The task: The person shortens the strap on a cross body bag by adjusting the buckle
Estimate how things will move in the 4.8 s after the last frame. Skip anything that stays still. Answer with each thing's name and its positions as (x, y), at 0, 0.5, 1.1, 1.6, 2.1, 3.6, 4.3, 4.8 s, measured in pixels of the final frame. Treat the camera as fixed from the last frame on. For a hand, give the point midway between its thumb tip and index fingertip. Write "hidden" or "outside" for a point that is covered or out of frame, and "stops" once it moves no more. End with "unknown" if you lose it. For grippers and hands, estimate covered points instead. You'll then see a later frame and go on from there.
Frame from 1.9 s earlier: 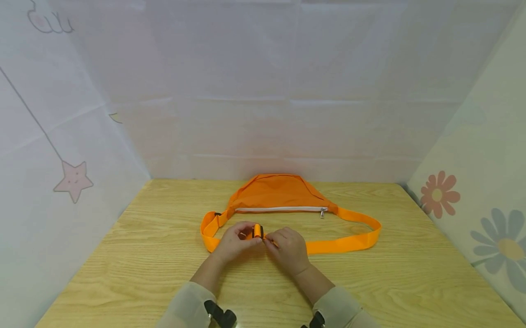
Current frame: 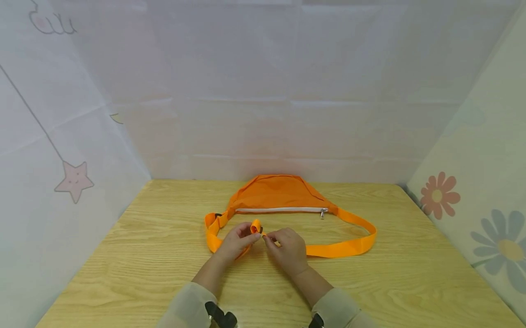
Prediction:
right hand: (271, 240) (272, 238) (278, 238) (275, 236) (269, 236) (272, 236) (281, 236) (280, 236)

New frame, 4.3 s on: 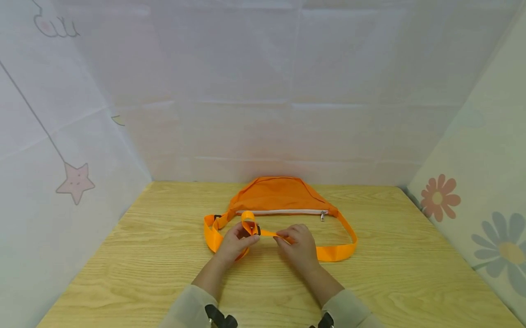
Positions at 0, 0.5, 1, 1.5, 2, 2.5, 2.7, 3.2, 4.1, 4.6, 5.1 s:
left hand: (264, 232) (264, 233) (264, 234) (266, 236) (264, 233) (265, 234) (265, 235) (267, 237) (268, 240) (259, 246) (257, 250)
right hand: (280, 238) (280, 237) (276, 239) (272, 241) (280, 239) (275, 239) (273, 240) (270, 241) (271, 240) stops

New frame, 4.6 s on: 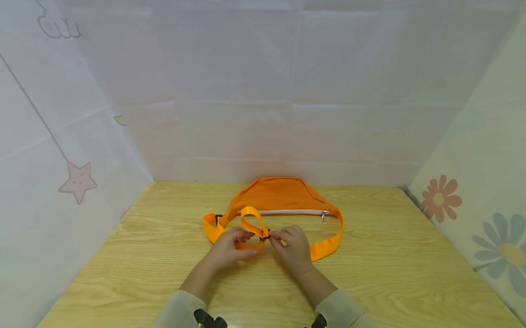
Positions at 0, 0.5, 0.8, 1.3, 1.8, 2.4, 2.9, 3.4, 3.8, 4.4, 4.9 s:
left hand: (260, 246) (258, 250) (257, 250) (250, 243) (249, 238) (240, 238) (227, 236) (218, 234) (211, 234) (203, 232) (199, 232)

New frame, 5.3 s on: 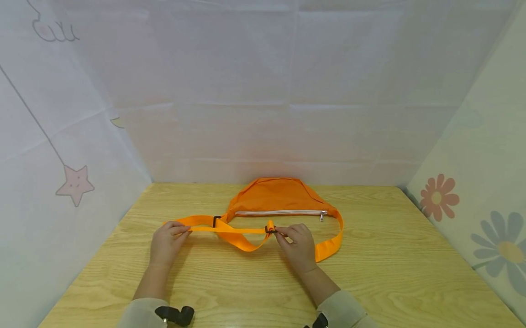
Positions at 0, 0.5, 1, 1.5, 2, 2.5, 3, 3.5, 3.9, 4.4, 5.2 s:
left hand: (194, 232) (200, 238) (199, 235) (220, 235) (266, 234) (275, 233) (274, 232) (267, 227) (269, 230) (274, 237) (264, 228)

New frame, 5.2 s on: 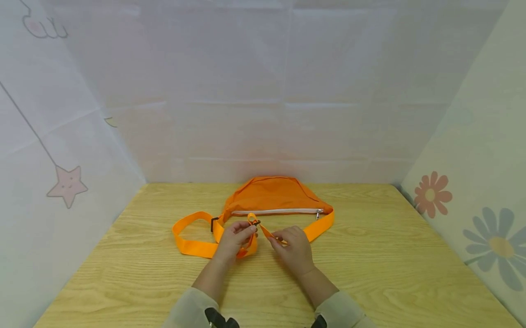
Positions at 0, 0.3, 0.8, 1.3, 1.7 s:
left hand: (259, 227) (266, 233) (269, 234) (262, 229) (264, 230)

